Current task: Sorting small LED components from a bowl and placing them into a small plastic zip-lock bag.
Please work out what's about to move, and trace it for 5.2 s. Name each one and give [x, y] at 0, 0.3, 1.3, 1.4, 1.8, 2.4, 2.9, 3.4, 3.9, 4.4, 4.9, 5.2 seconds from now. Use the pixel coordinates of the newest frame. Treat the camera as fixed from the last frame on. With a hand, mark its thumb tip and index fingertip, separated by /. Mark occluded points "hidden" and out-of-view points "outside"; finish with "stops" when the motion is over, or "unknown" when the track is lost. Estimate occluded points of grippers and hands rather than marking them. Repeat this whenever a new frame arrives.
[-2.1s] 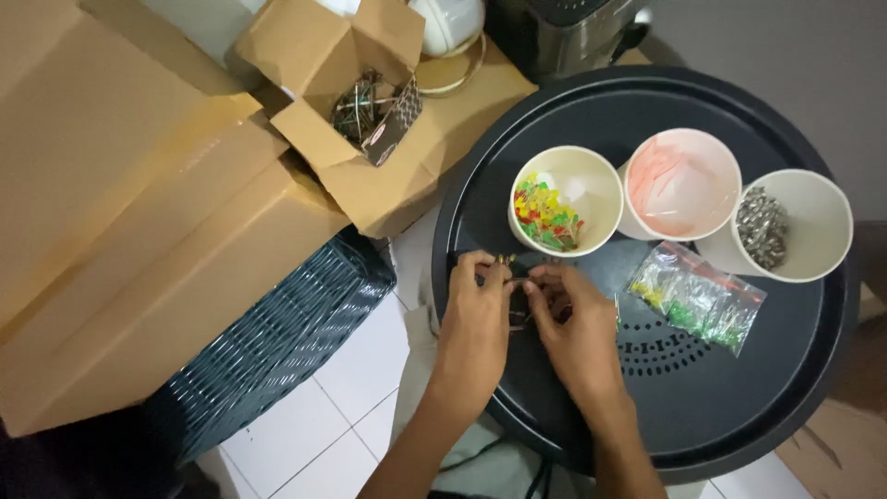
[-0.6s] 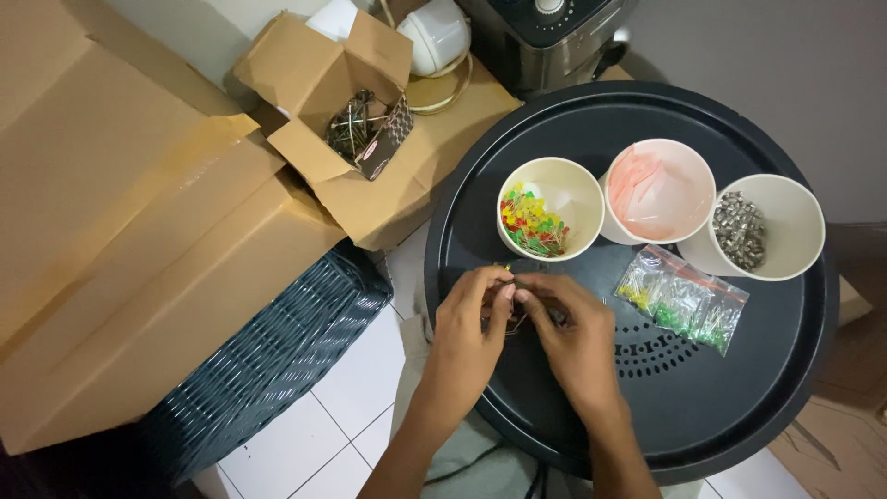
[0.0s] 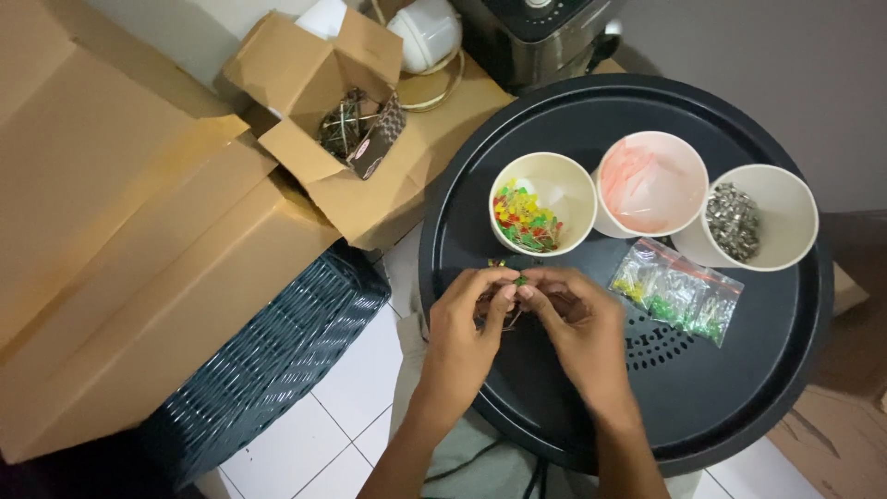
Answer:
bunch of green LEDs: [520, 280] [586, 285] [607, 316] [607, 316] [603, 317] [597, 318] [591, 317] [587, 317] [584, 320] [588, 319] [577, 324] [577, 324]
left hand: [512, 284]/[517, 274] [577, 298]/[585, 277] [575, 316]/[604, 313] [579, 312]/[604, 306] [584, 317]/[606, 302] [583, 312]/[614, 300] [579, 308]/[613, 296] [582, 305]/[613, 294] [589, 313]/[617, 297] [610, 315]/[624, 296] [685, 218]/[706, 186] [643, 200]/[665, 161]
right hand: [522, 290]/[525, 270] [590, 294]/[587, 280] [645, 332]/[628, 323] [651, 330]/[633, 323] [645, 327]/[627, 316] [641, 323]/[622, 310] [636, 322]/[618, 308] [632, 322]/[619, 310] [634, 323]/[619, 313] [654, 328]/[634, 323] [733, 228]/[739, 208] [703, 194]/[696, 177]

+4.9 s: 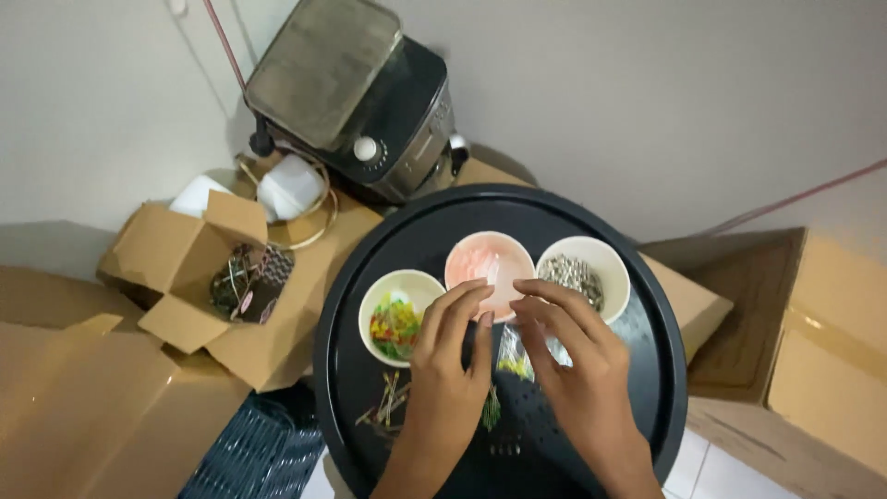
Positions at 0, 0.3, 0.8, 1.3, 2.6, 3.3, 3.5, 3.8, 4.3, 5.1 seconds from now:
small clear zip-lock bag: hidden hidden hidden [506, 291] [487, 412] [495, 428] [503, 429] [498, 411] [494, 418] [492, 408]
left hand: [486, 318]/[493, 289] [489, 291]/[494, 256] [497, 280]/[507, 247] [506, 285]/[514, 268] [472, 407]/[494, 373] [516, 433]/[509, 398] [514, 449]/[513, 396] [514, 433]/[520, 393] [506, 427]/[514, 390] [501, 427]/[497, 374]
right hand: [522, 318]/[514, 305] [512, 285]/[504, 273] [506, 297]/[509, 260] [528, 291]/[522, 277] [485, 432]/[502, 406] [532, 477]/[492, 424] [506, 454]/[493, 425] [493, 421]/[500, 416] [513, 441]/[507, 406] [504, 397]/[513, 402]

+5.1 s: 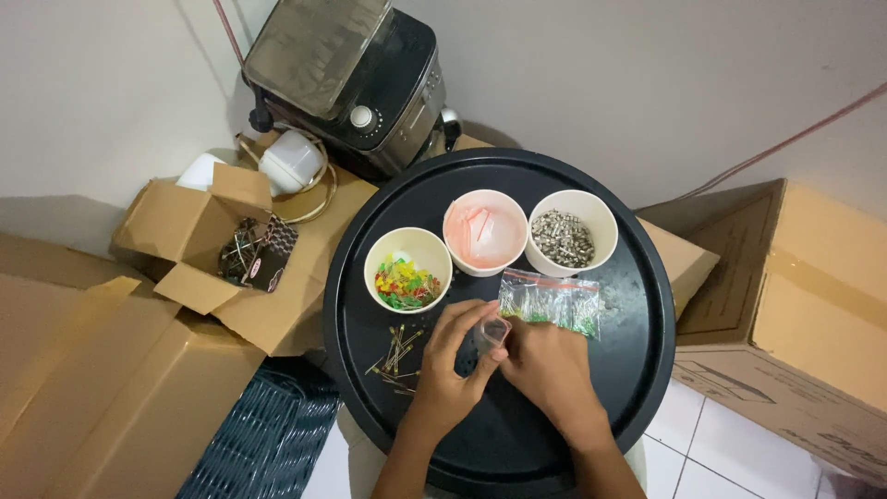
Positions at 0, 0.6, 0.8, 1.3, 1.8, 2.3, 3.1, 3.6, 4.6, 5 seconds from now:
right hand: [504, 340]/[512, 345] [498, 340]/[509, 339] [502, 343]/[509, 346] [502, 342]/[518, 351] [496, 327]/[495, 330] [490, 339]/[484, 334] [493, 329]/[482, 342] [502, 324]/[507, 329] [535, 311]/[528, 307] [494, 325]/[498, 323]

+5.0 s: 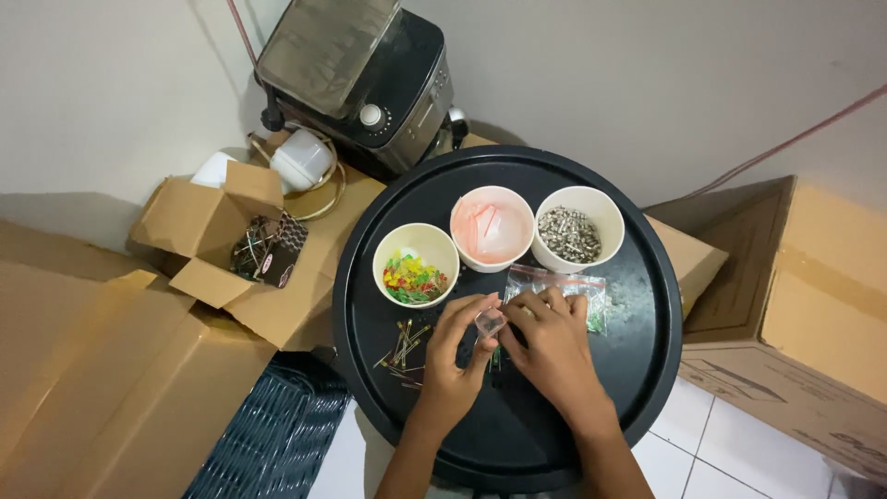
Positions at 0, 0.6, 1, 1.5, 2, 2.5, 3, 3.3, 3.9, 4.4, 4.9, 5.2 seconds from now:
left hand: [492, 339]/[497, 297] [501, 341]/[508, 303] [499, 340]/[506, 301] [509, 336]/[510, 299] [493, 336]/[499, 299] [502, 343]/[503, 299] [501, 333]/[502, 295] [503, 333]/[503, 295] [495, 329]/[495, 293] [496, 334]/[499, 297] [511, 340]/[510, 302] [514, 339]/[512, 302]
right hand: [501, 319]/[504, 316] [501, 315]/[505, 327] [499, 321]/[510, 315] [532, 313]/[536, 305] [493, 319]/[494, 312] [487, 332]/[489, 347] [531, 307]/[522, 299] [527, 311]/[508, 307] [519, 325]/[518, 323] [517, 349]/[518, 357] [524, 316]/[521, 307] [510, 321]/[507, 305]

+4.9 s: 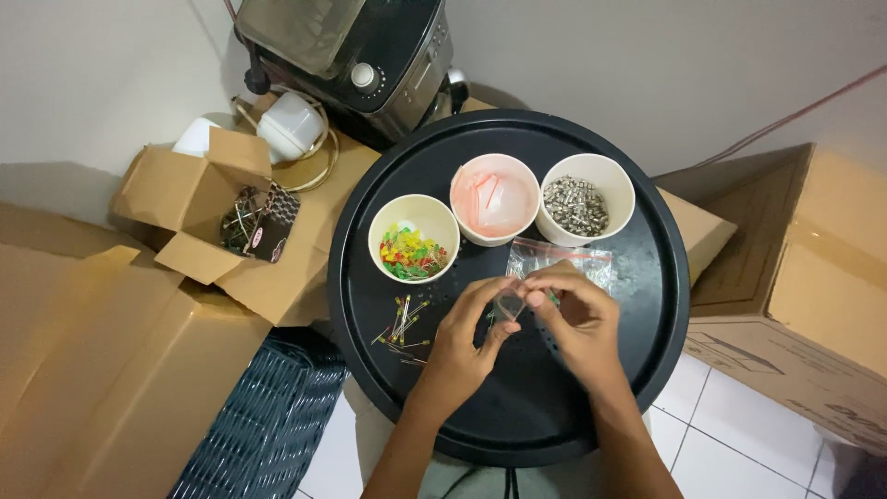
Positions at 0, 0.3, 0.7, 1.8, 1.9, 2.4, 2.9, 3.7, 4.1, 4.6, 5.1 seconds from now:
small clear zip-lock bag: [509, 305] [508, 311] [494, 299] [512, 309] [512, 308] [513, 307] [510, 305] [490, 301] [485, 301] [483, 295] [504, 303]
bunch of green LEDs: [499, 334] [499, 334] [499, 334] [543, 291] [536, 292] [524, 294] [515, 298] [485, 300] [484, 300] [479, 298] [500, 305]
left hand: [516, 321]/[514, 281] [519, 320]/[516, 281] [501, 309]/[501, 271] [523, 327]/[523, 284] [522, 325]/[521, 283] [523, 323]/[523, 280] [518, 320]/[517, 280] [492, 312]/[493, 277] [493, 313]/[492, 274] [490, 306]/[488, 268] [514, 318]/[513, 279]
right hand: [529, 296]/[527, 286] [514, 302]/[511, 284] [507, 316]/[506, 314] [556, 286]/[551, 283] [551, 285]/[544, 283] [533, 298]/[534, 289] [537, 290]/[523, 282] [524, 289]/[517, 275] [474, 321]/[481, 325] [506, 301]/[507, 296] [521, 297]/[517, 291]

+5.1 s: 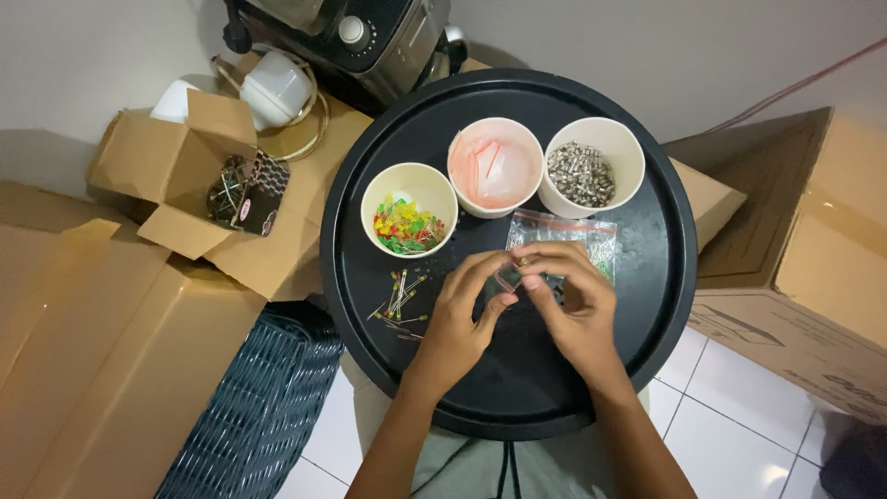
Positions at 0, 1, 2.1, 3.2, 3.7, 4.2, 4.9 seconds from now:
bunch of green LEDs: [500, 281] [509, 285] [483, 286] [494, 283] [493, 286] [502, 295] [499, 291]
left hand: [514, 294]/[514, 253] [520, 297]/[517, 254] [496, 298]/[497, 255] [509, 297]/[500, 256] [509, 298]/[500, 254] [519, 308]/[509, 261] [508, 308]/[506, 265]
right hand: [523, 272]/[518, 266] [552, 262]/[550, 255] [471, 311]/[471, 291] [532, 272]/[523, 265] [485, 302]/[508, 308] [504, 303]/[507, 310] [498, 301]/[497, 306]

